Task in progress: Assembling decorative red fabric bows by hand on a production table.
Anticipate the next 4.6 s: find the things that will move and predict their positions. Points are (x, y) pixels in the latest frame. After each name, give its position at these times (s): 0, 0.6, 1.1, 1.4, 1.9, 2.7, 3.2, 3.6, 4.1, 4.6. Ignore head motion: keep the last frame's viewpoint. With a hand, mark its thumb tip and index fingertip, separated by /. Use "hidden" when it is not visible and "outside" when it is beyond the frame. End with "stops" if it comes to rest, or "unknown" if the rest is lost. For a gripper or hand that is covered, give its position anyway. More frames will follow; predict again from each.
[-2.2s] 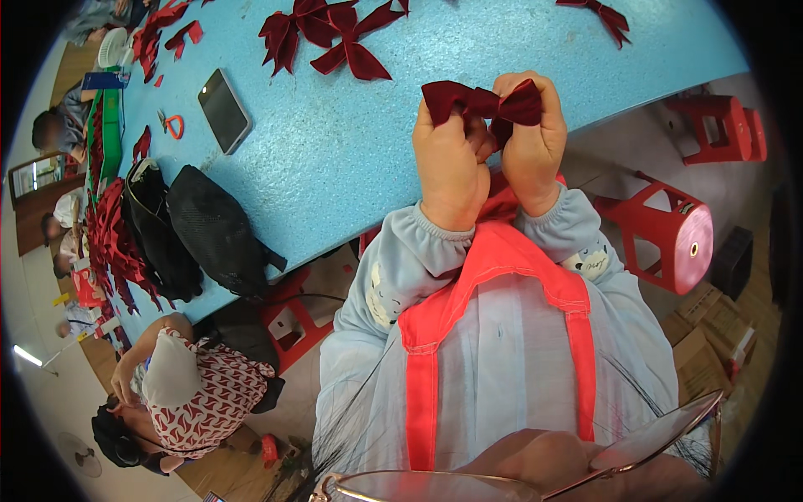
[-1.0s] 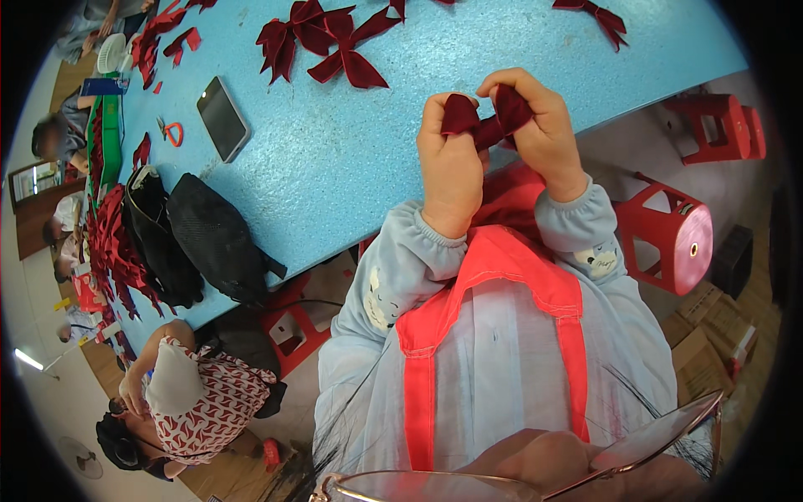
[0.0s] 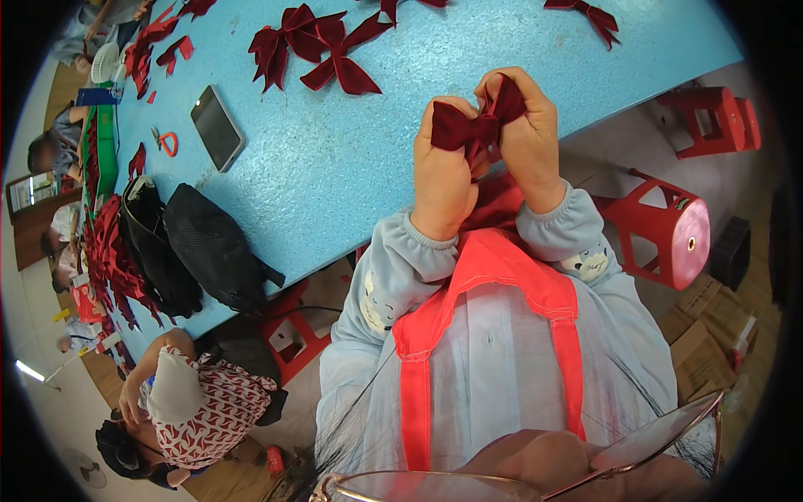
dark red velvet bow: (484, 128) (487, 139) (485, 127) (469, 139) (464, 137) (458, 130) (452, 133) (446, 140) (450, 137) (455, 140)
left hand: (460, 110)/(472, 118) (451, 103)/(466, 119) (464, 106)/(476, 129) (441, 98)/(460, 130) (397, 94)/(463, 132) (406, 91)/(456, 125) (415, 92)/(453, 112) (393, 88)/(453, 120) (390, 92)/(452, 124) (397, 94)/(452, 126)
right hand: (497, 83)/(486, 93) (509, 99)/(496, 109) (504, 84)/(495, 99) (488, 110)/(481, 108) (492, 107)/(481, 111) (471, 102)/(461, 108) (466, 99)/(451, 104) (461, 104)/(444, 105) (463, 103)/(453, 109) (480, 111)/(465, 110)

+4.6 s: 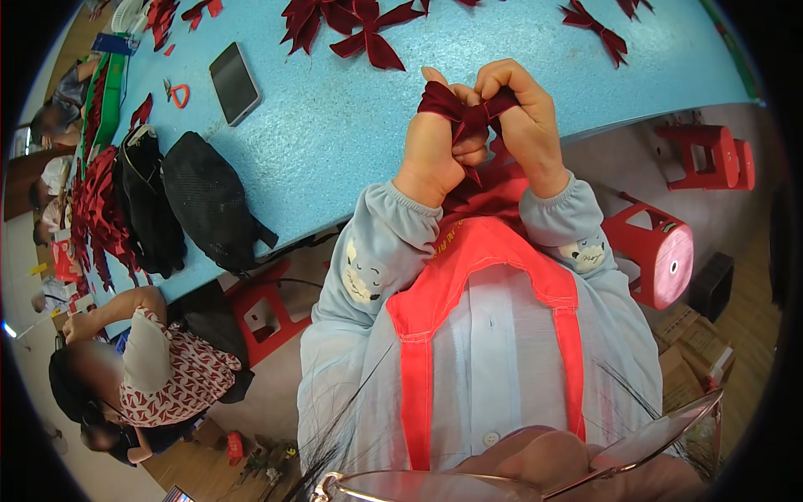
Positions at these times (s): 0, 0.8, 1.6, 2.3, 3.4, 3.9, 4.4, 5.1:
left hand: (426, 69)/(473, 105) (419, 74)/(461, 114) (420, 73)/(471, 118) (418, 78)/(467, 117) (410, 83)/(480, 118) (413, 88)/(479, 120) (409, 86)/(470, 122) (417, 82)/(470, 122)
right hand: (498, 97)/(487, 93) (512, 95)/(496, 82) (495, 93)/(484, 76) (500, 96)/(492, 85) (497, 101)/(489, 89) (496, 99)/(489, 87) (501, 100)/(488, 86) (516, 90)/(498, 80)

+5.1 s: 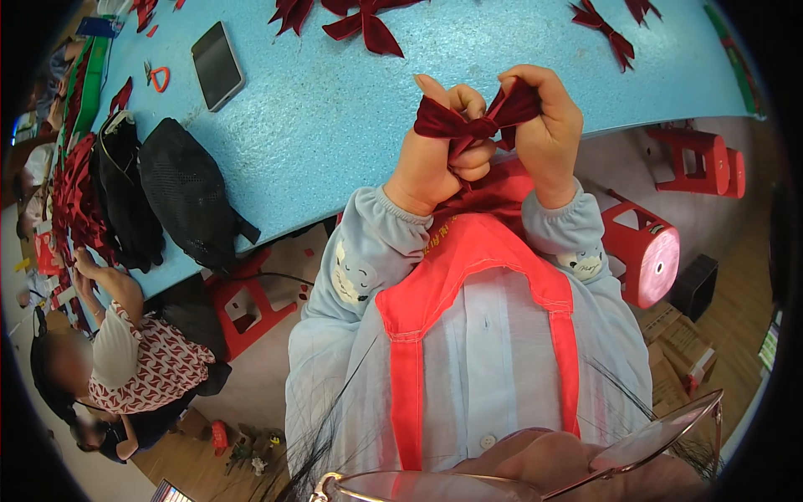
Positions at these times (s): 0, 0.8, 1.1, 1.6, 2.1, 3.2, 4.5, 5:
dark red velvet bow: (482, 128) (472, 118) (478, 129) (470, 126) (475, 125) (510, 80) (488, 96) (466, 89)
left hand: (419, 71)/(474, 118) (414, 71)/(463, 111) (424, 73)/(470, 118) (418, 73)/(466, 116) (393, 75)/(477, 108) (474, 101)/(475, 94) (477, 108)/(472, 102) (461, 109)/(444, 95)
right hand: (525, 87)/(508, 75) (505, 86)/(490, 69) (505, 91)/(490, 79) (499, 91)/(481, 80) (510, 91)/(491, 72) (543, 60)/(522, 50) (503, 98)/(487, 77) (489, 109)/(499, 96)

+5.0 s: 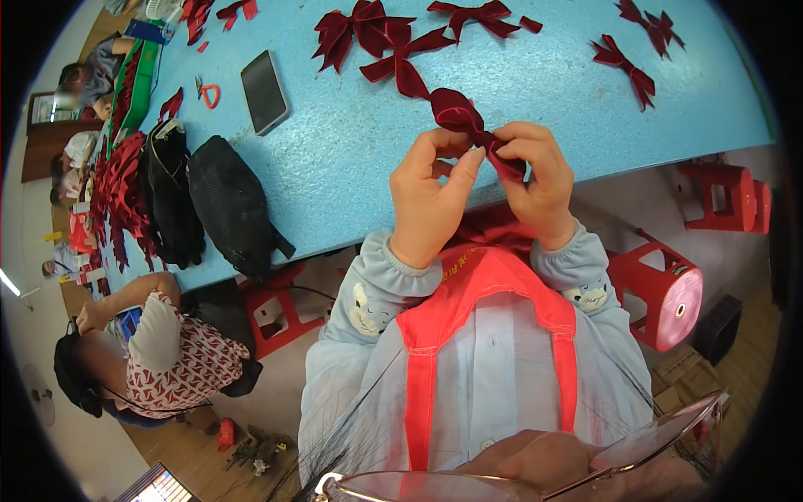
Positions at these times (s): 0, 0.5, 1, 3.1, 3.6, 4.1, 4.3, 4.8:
dark red velvet bow: (482, 137) (475, 139) (470, 150) (483, 154) (488, 142) (485, 151) (488, 146) (479, 149)
left hand: (476, 156)/(462, 142) (467, 158)/(457, 141) (459, 141)/(457, 141) (470, 151)/(474, 163) (484, 158)/(485, 167) (472, 148)/(477, 154) (483, 159)/(482, 157) (473, 165)/(472, 152)
right hand: (504, 155)/(511, 144) (494, 149)/(484, 132) (515, 135)/(498, 128) (494, 162)/(493, 149) (500, 145)/(491, 139) (495, 149)/(492, 139) (502, 151)/(502, 139) (498, 154)/(495, 139)

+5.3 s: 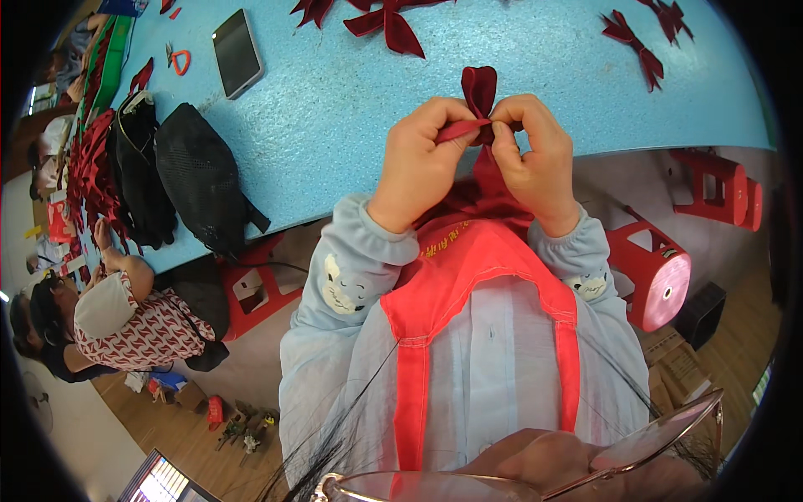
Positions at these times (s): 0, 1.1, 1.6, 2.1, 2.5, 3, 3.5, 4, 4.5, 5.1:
dark red velvet bow: (483, 123) (484, 114) (483, 114) (478, 121) (462, 95) (456, 91) (460, 97) (456, 96) (474, 104) (472, 114)
left hand: (470, 133)/(476, 123) (467, 131)/(468, 117) (465, 125)/(469, 115) (469, 120)/(473, 110) (457, 104)/(455, 92) (439, 94)/(438, 87) (449, 100)/(449, 90) (444, 99)/(442, 95) (463, 99)/(454, 89) (463, 101)/(463, 104)
right hand: (503, 127)/(497, 113) (487, 133)/(489, 108) (490, 128)/(498, 112) (495, 118)/(492, 115) (502, 114)/(493, 102) (514, 122)/(501, 104) (495, 105)/(480, 94) (521, 86)/(512, 73) (490, 94)/(483, 93) (485, 108)/(481, 102)

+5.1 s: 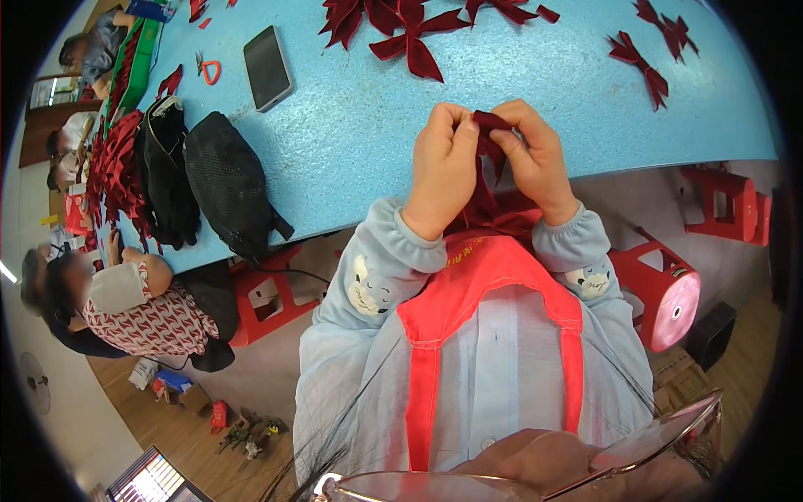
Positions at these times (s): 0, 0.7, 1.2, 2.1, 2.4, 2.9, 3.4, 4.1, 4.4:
dark red velvet bow: (487, 136) (500, 143) (495, 146) (478, 140) (488, 137) (500, 139) (498, 134) (514, 116) (518, 116)
left hand: (479, 124)/(478, 126) (494, 152)/(488, 137) (479, 155)/(484, 128) (461, 112)/(468, 113) (474, 115)/(478, 115) (485, 129)/(485, 125) (492, 132)/(491, 123) (443, 121)/(446, 114) (485, 132)/(494, 133)
right hand: (498, 130)/(495, 125) (519, 121)/(510, 121) (516, 122)/(504, 123) (502, 136)/(500, 130) (499, 131)/(500, 130) (515, 123)/(511, 123) (512, 122)/(506, 119) (536, 101)/(531, 98) (540, 106)/(537, 102)

